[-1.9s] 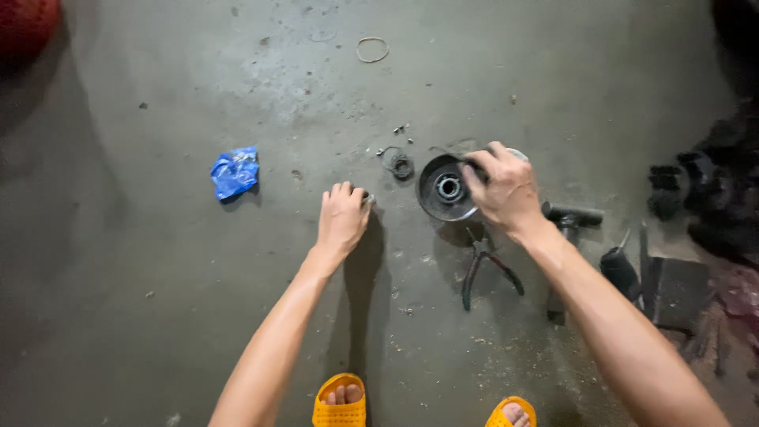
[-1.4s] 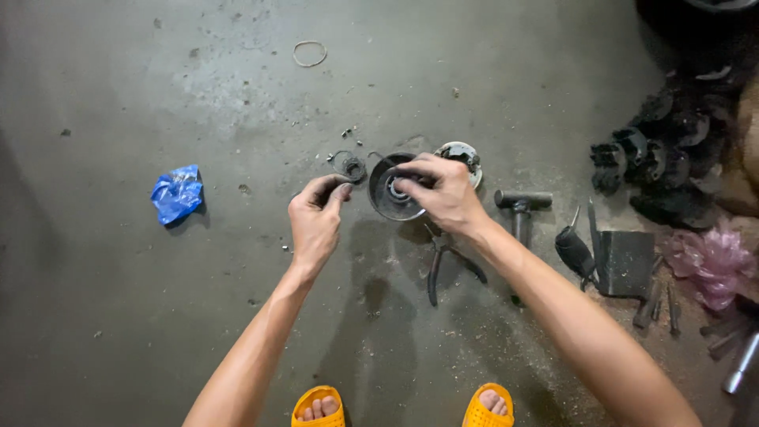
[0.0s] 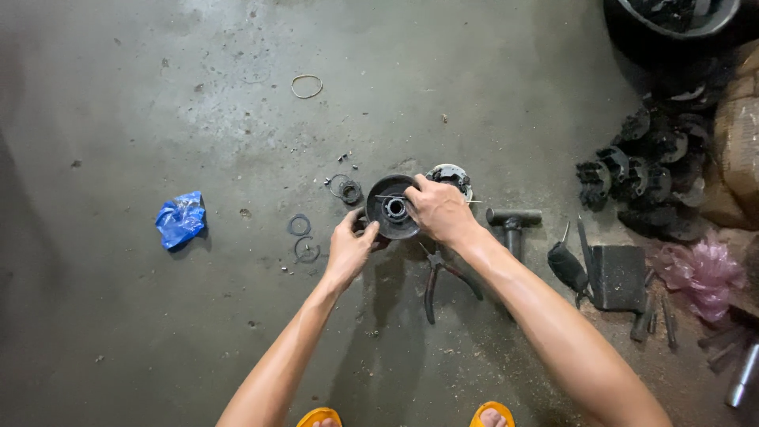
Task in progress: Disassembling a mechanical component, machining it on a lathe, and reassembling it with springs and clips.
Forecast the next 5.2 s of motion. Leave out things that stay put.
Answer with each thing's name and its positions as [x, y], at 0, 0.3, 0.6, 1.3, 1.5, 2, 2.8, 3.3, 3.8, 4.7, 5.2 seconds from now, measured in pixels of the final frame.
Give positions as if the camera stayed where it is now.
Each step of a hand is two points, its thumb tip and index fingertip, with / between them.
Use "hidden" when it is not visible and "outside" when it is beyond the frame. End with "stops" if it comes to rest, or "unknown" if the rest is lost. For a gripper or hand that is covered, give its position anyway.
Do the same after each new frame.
thin metal hook pick: [425, 198] [421, 198] [422, 196] [424, 192] [431, 184] [404, 205] [394, 214] [436, 194] [418, 196] stops
left hand: [377, 224]/[370, 210] [380, 224]/[375, 214] [386, 225]/[379, 219] [388, 238]/[375, 238] [305, 243]/[300, 237] [307, 245]/[304, 242] [375, 210]/[375, 206] [369, 209]/[360, 203] [380, 224]/[374, 217] [381, 224]/[375, 223] [386, 229]/[378, 229]
right hand: [406, 199]/[417, 200] [404, 202]/[413, 199] [406, 195]/[411, 198] [409, 195]/[412, 188] [423, 187]/[421, 179] [399, 209]/[395, 204] [386, 218]/[382, 209] [423, 198]/[424, 189] [410, 201]/[410, 194] [400, 196]/[408, 195] [399, 192]/[400, 196]

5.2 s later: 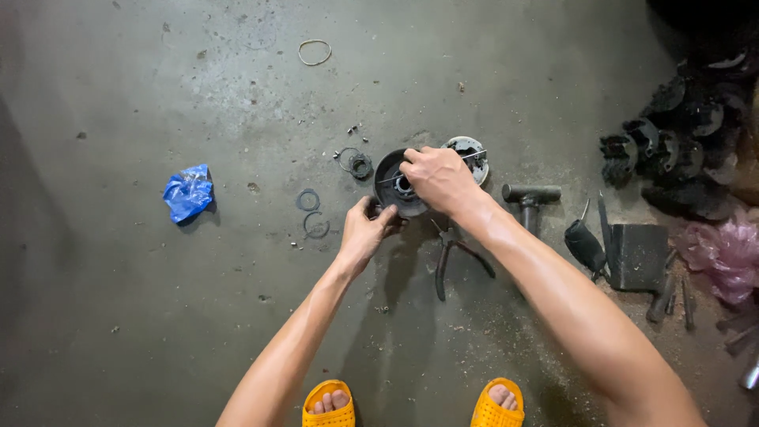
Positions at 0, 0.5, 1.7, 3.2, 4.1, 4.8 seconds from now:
thin metal hook pick: [429, 167] [423, 162] [426, 167] [426, 179] [427, 178] [414, 216]
left hand: [397, 205]/[389, 206] [395, 204]/[388, 204] [297, 247]/[291, 241] [392, 212]/[383, 204] [398, 213]/[388, 208] [307, 242]/[301, 236]
right hand: [411, 167]/[413, 171] [412, 167]/[415, 164] [421, 174]/[418, 167] [420, 186]/[418, 179] [417, 186]/[420, 179] [394, 214]/[398, 219]

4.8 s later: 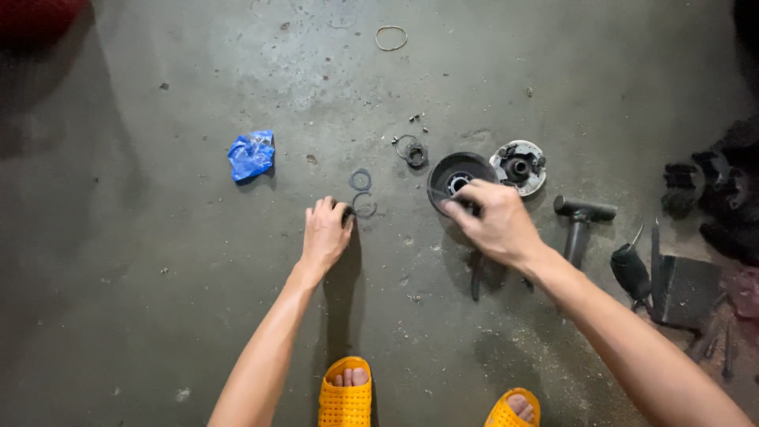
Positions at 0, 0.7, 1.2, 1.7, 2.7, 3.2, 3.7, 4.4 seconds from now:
thin metal hook pick: [470, 206] [405, 220] [382, 199] [383, 183] [386, 181] stops
thin open snap ring: [364, 205] [359, 210] [347, 203] [358, 201] [364, 199] [371, 200] [366, 198] [373, 205]
left hand: [351, 219]/[346, 213] [343, 221]/[339, 215] [333, 186]/[329, 178] [366, 199]/[359, 192] [366, 185]/[368, 189] [376, 192]/[373, 190] [368, 193]/[365, 186] [379, 199]/[380, 194]
right hand: [451, 201]/[452, 207] [398, 227]/[404, 228] [368, 207]/[367, 203] [369, 198]/[370, 188] [374, 198]/[375, 189] [383, 194]/[385, 193] [377, 198]/[382, 192] [382, 202]/[386, 197]

